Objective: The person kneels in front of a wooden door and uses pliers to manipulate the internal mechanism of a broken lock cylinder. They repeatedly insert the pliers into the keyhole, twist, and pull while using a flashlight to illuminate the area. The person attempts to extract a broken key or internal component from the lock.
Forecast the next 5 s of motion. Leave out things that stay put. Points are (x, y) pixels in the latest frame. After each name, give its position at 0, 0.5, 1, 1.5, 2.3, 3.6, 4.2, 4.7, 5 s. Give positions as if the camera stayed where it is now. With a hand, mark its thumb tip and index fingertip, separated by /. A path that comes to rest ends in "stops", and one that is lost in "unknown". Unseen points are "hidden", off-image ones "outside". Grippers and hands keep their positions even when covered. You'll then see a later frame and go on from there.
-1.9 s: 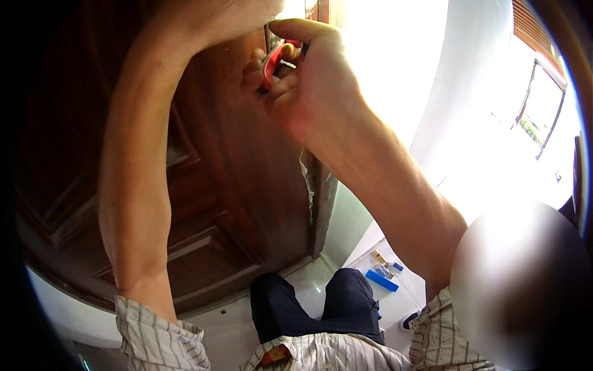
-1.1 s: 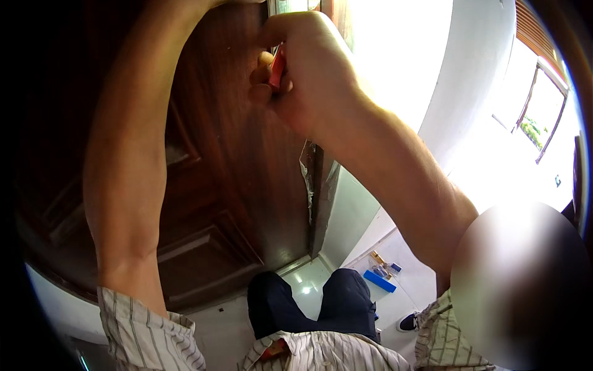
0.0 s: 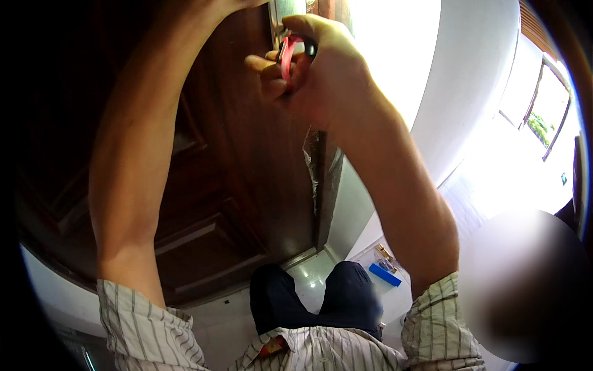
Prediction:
red and black needle-nose pliers: (290, 51) (287, 68) (302, 48) (346, 74) (350, 83) (340, 72) (347, 62) (364, 70) (370, 53)
flat black flashlight: hidden hidden hidden hidden (281, 37) (285, 60) (267, 60) (259, 65) (303, 77)
left hand: outside outside outside outside (294, 58)/(270, 37) (295, 75)/(279, 54) (285, 76)/(270, 64) (285, 87)/(274, 75) (299, 96)/(292, 74)
right hand: (293, 19)/(285, 33) (265, 41)/(263, 55) (283, 64)/(303, 85) (338, 102)/(347, 95) (332, 91)/(356, 67) (345, 92)/(337, 86) (321, 37)/(314, 60) (325, 43)/(332, 58) (349, 33)/(353, 50)

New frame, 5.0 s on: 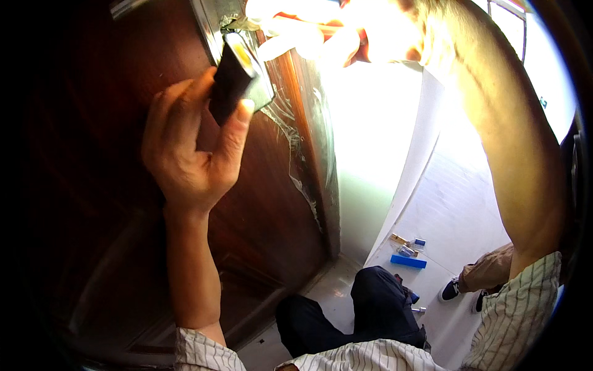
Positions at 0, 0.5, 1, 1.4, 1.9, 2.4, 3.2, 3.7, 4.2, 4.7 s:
red and black needle-nose pliers: (301, 23) (263, 53) (219, 52) (226, 67) (234, 83) (235, 49) (258, 53) (285, 75) (288, 68) (282, 66)
flat black flashlight: (233, 79) (244, 93) (109, 87) hidden hidden hidden hidden hidden hidden hidden
left hand: (235, 103)/(220, 80) (241, 105)/(227, 75) (160, 84)/(140, 86) unknown
right hand: (269, 10)/(279, 25) (238, 20)/(244, 38) (217, 75)/(228, 80) (217, 66)/(241, 82) (210, 65)/(226, 83) (235, 73)/(253, 71) (276, 73)/(275, 59) (300, 53)/(274, 71) (321, 64)/(288, 72) (331, 44)/(272, 66)

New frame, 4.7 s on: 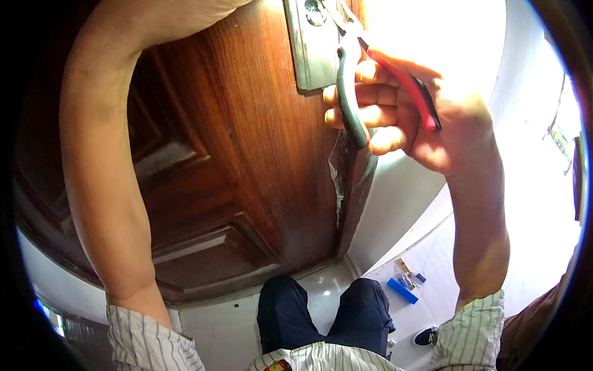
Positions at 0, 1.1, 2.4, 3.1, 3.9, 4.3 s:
red and black needle-nose pliers: (365, 61) (334, 16) (351, 38) (361, 44) (367, 23) (363, 22)
right hand: (423, 59)/(354, 57) outside/(321, 9) (374, 12)/(324, 32) (369, 24)/(352, 55) outside/(348, 34) (352, 3)/(345, 36)

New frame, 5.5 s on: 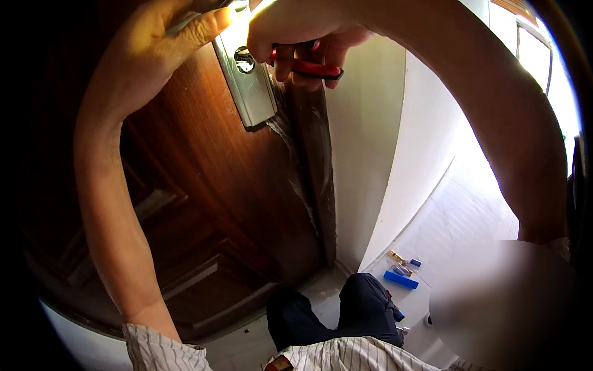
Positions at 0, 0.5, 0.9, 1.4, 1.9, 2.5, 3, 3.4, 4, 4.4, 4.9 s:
red and black needle-nose pliers: (295, 58) (299, 71) (275, 64) (290, 61) (278, 73) (292, 69) (276, 66) (268, 57) (278, 76) (285, 114) (263, 111)
flat black flashlight: (208, 5) (199, 12) (191, 18) (203, 17) (213, 16) (216, 20) (187, 27) hidden hidden hidden hidden
left hand: (214, 26)/(210, 15) (211, 27)/(218, 15) (218, 26)/(214, 20) outside (207, 31)/(202, 12) (216, 36)/(220, 9) (209, 34)/(209, 14) (210, 37)/(209, 22) (233, 21)/(227, 18) (244, 17)/(233, 17) (244, 11)/(238, 14)
right hand: (266, 57)/(271, 66) (275, 55)/(312, 76) (254, 54)/(272, 59) (247, 57)/(258, 67) (255, 59)/(265, 72) (267, 42)/(305, 68) (275, 40)/(280, 63) (264, 43)/(279, 64) (278, 72)/(283, 91) (293, 132)/(287, 136) (262, 108)/(258, 123)

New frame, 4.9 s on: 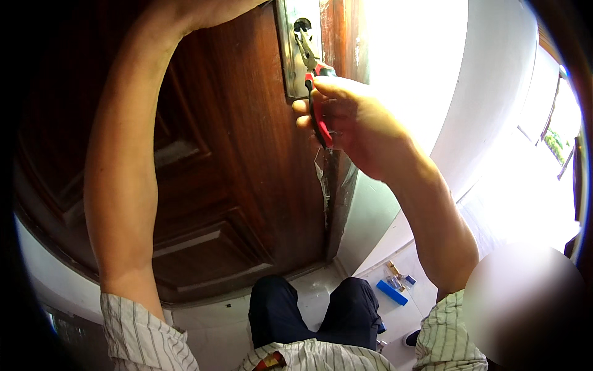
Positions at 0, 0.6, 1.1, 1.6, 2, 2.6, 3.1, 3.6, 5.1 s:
red and black needle-nose pliers: (316, 83) (343, 62) (319, 92) (313, 93) (310, 88) (299, 111) (294, 113) (288, 114) (292, 109)
flat black flashlight: hidden hidden hidden hidden hidden outside (298, 15) outside (273, 16)
left hand: outside outside outside outside outside outside (282, 14)/(283, 6) (268, 17)/(270, 2) (279, 27)/(265, 5)
right hand: (317, 80)/(307, 95) (352, 92)/(334, 77) (309, 109)/(322, 119) (294, 108)/(308, 115) (292, 105)/(300, 123) (281, 127)/(296, 122) unknown

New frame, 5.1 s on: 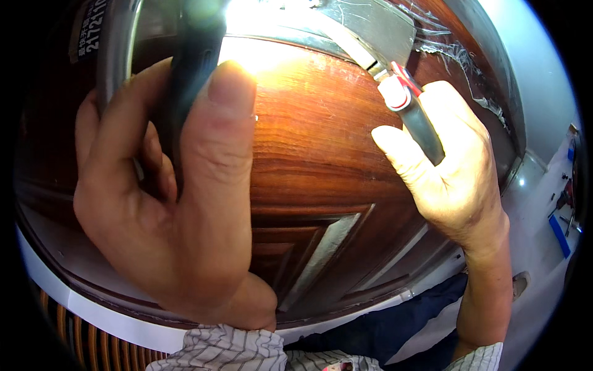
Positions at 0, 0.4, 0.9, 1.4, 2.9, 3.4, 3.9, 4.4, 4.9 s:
red and black needle-nose pliers: (398, 93) (402, 95) (408, 165) (327, 129) (347, 283) (269, 73) (314, 101) (436, 103) (415, 98)
flat black flashlight: (193, 70) (200, 69) (171, 54) (136, 71) (118, 272) hidden (197, 77) (289, 56) (288, 23)
left hand: (210, 82)/(176, 70) (207, 89)/(173, 76) (177, 115)/(195, 79) (143, 175)/(161, 107) (181, 352)/(158, 279) unknown
right hand: (384, 135)/(400, 117) (390, 138)/(413, 138) (403, 220)/(404, 215) (381, 259)/(320, 236) (448, 354)/(426, 313) (444, 247)/(423, 205) (352, 149)/(368, 149) (441, 112)/(449, 131) (415, 119)/(438, 129)

